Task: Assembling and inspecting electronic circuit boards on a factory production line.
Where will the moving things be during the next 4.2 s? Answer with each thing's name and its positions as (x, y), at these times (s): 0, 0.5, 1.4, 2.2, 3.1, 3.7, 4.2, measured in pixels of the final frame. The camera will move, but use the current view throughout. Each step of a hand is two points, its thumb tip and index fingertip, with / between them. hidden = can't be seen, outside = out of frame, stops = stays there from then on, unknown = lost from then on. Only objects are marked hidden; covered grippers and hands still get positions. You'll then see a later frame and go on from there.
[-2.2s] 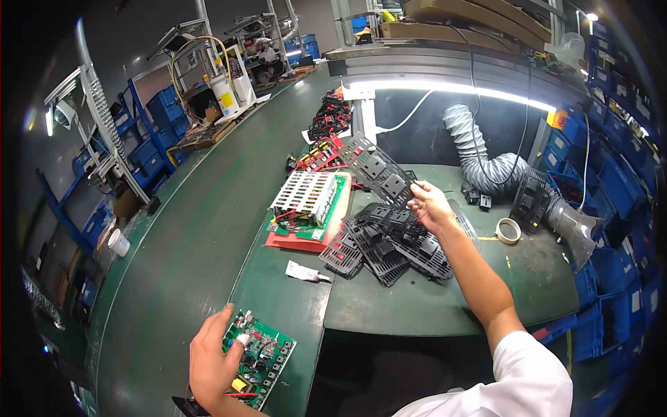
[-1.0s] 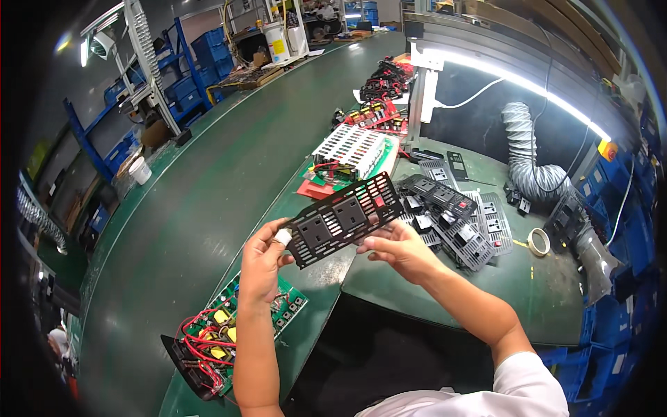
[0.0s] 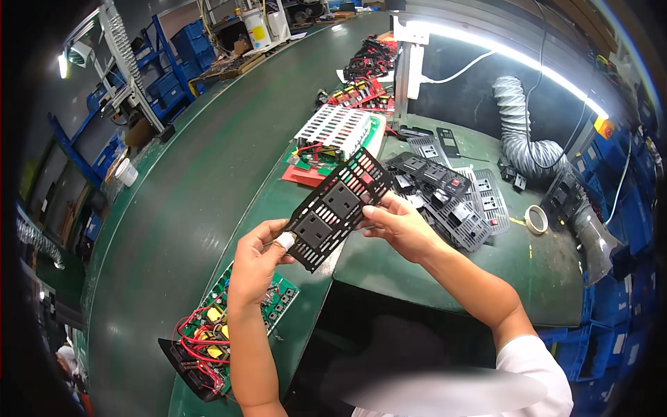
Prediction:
black slotted socket panel with red switch: (335, 210) (334, 227) (261, 191) (310, 245) (361, 248) (338, 230) (318, 212)
black slotted socket panel with red switch: (428, 174) (428, 174) (431, 176) (423, 174) (443, 174) (436, 161) (424, 176)
left hand: (288, 237)/(292, 222) (318, 270)/(317, 266) (258, 222)/(250, 217) (287, 233)/(293, 218) (321, 249)/(305, 220) (293, 231)/(294, 223) (267, 224)/(266, 216)
right hand: (367, 209)/(359, 203) (351, 230)/(339, 219) (470, 177)/(471, 179) (454, 179)/(455, 178) (488, 169)/(480, 165) (481, 144)/(471, 143) (469, 151)/(458, 151)

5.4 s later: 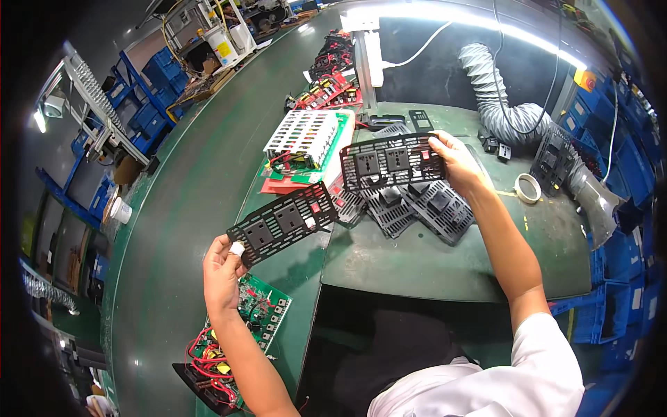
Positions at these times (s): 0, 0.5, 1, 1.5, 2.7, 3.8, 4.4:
black slotted socket panel with red switch: (282, 223) (282, 223) (282, 225) (287, 222) (321, 226) (325, 243) (324, 242)
black slotted socket panel with red switch: (392, 162) (390, 169) (388, 171) stops
left hand: (239, 248)/(237, 236) (239, 248)/(237, 235) (241, 247)/(240, 235) (240, 248)/(239, 235) (273, 250)/(274, 238) (258, 259)/(258, 249) (257, 261)/(255, 247)
right hand: (428, 141)/(419, 142) (423, 150)/(415, 148) (421, 152)/(416, 149) (425, 152)/(429, 132) (378, 208)/(374, 210) (357, 235)/(358, 232) (361, 231)/(361, 227)

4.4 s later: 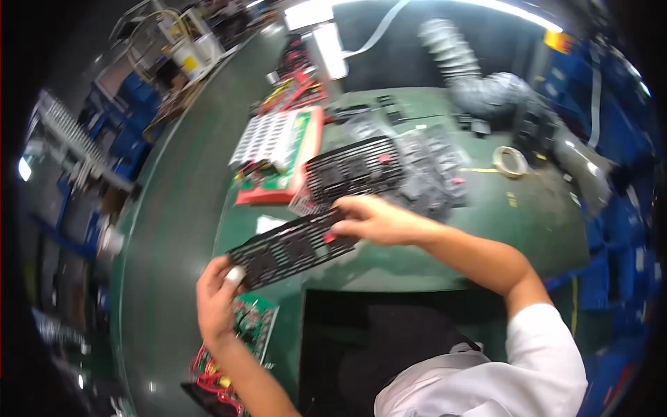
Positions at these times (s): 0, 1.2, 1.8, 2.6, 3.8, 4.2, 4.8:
black slotted socket panel with red switch: (292, 249) (376, 87) (386, 89) (380, 93) stops
black slotted socket panel with red switch: (354, 169) (354, 169) (354, 169) (354, 169) (359, 162) (346, 181) (339, 202)
left hand: (237, 273)/(234, 259) (247, 270)/(241, 246) (251, 279)/(250, 262) (258, 279)/(258, 262) (317, 226)/(299, 210) (314, 225)/(315, 215) (313, 237)/(320, 232)
right hand: (334, 230)/(336, 226) (417, 78)/(413, 75) (407, 74)/(405, 75) (402, 87)/(410, 72) (391, 146)/(386, 143) (383, 156)/(376, 156) (375, 175)/(369, 173)

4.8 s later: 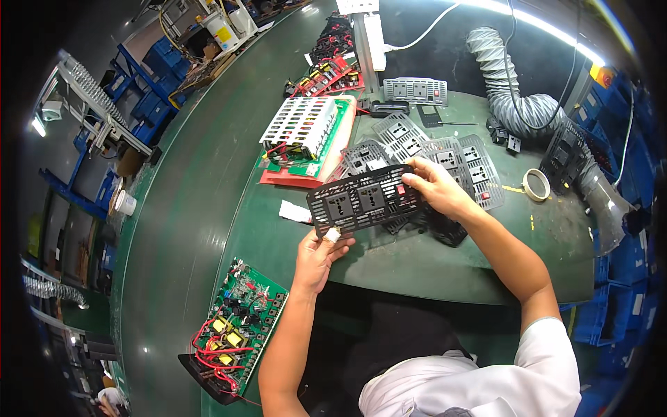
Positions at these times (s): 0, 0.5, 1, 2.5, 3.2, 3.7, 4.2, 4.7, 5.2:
black slotted socket panel with red switch: (365, 200) (357, 215) (346, 217) stops
left hand: (333, 231)/(341, 226) (321, 244)/(326, 238) (311, 246)/(315, 239) (310, 248)/(313, 240) (312, 247)/(316, 239) (312, 247)/(316, 240) (310, 249)/(313, 241) (312, 247)/(317, 241) (309, 248)/(312, 238)
right hand: (403, 178)/(397, 174) (394, 200)/(390, 184) (384, 234)/(389, 196) (387, 230)/(384, 205) stops

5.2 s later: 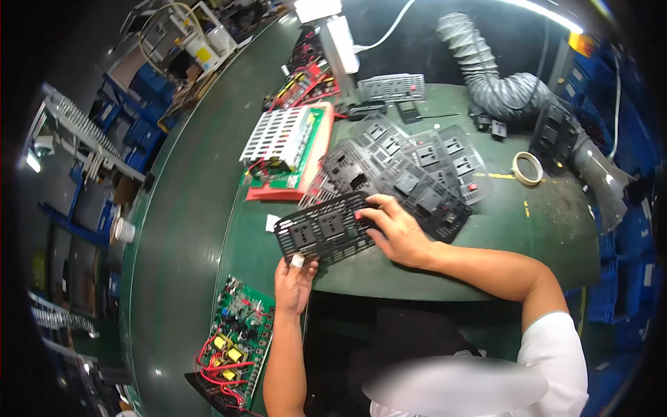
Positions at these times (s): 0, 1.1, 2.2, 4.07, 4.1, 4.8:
black slotted socket panel with red switch: (326, 227) (327, 244) (320, 238) (342, 239) (343, 240) (333, 236)
black slotted socket panel with red switch: (423, 196) (424, 202) (351, 157) (321, 196) (320, 197) (308, 201)
left hand: (297, 259)/(300, 249) (288, 258)/(293, 256) (286, 258)/(292, 256) (295, 243)/(293, 234) (295, 244)/(294, 235) (284, 244)/(285, 236)
right hand: (372, 233)/(363, 214) (388, 212)/(356, 193) (395, 144)/(388, 134) (361, 181)/(355, 179) (361, 181)/(355, 180) (359, 200)/(358, 196)

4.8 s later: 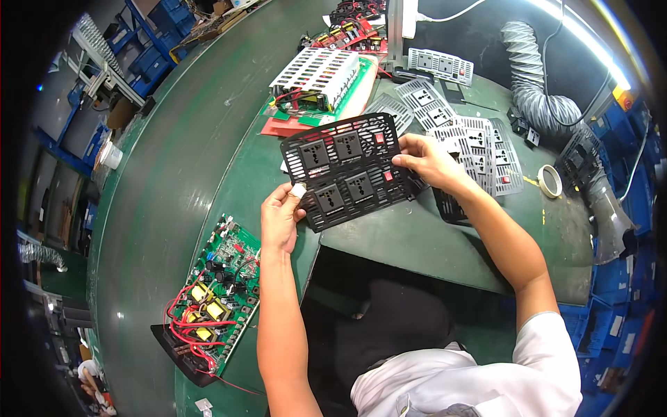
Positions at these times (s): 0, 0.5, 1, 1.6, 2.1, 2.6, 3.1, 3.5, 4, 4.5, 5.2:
black slotted socket panel with red switch: (355, 192) (356, 192) (356, 194) (356, 194) (356, 195) (355, 195) (356, 195) (369, 192) (376, 188) stops
black slotted socket panel with red switch: (340, 147) (339, 145) (340, 146) (337, 144) (339, 146) (338, 145) (335, 144) (350, 141) (358, 139) stops
left hand: (298, 189)/(299, 182) (300, 189)/(302, 182) (298, 188)/(302, 183) (297, 189)/(300, 183) (297, 188)/(300, 183) (298, 189)/(300, 183) (294, 190)/(295, 185) (303, 190)/(305, 181) (316, 185)/(316, 174) (319, 184)/(321, 175) (318, 185)/(321, 177)
right hand: (393, 160)/(391, 157) (393, 156)/(393, 159) (392, 154)/(397, 163) (392, 158)/(394, 162) (391, 161)/(394, 164) (391, 161)/(393, 163) (392, 160)/(403, 158) (408, 160)/(422, 157) (413, 158)/(420, 157) stops

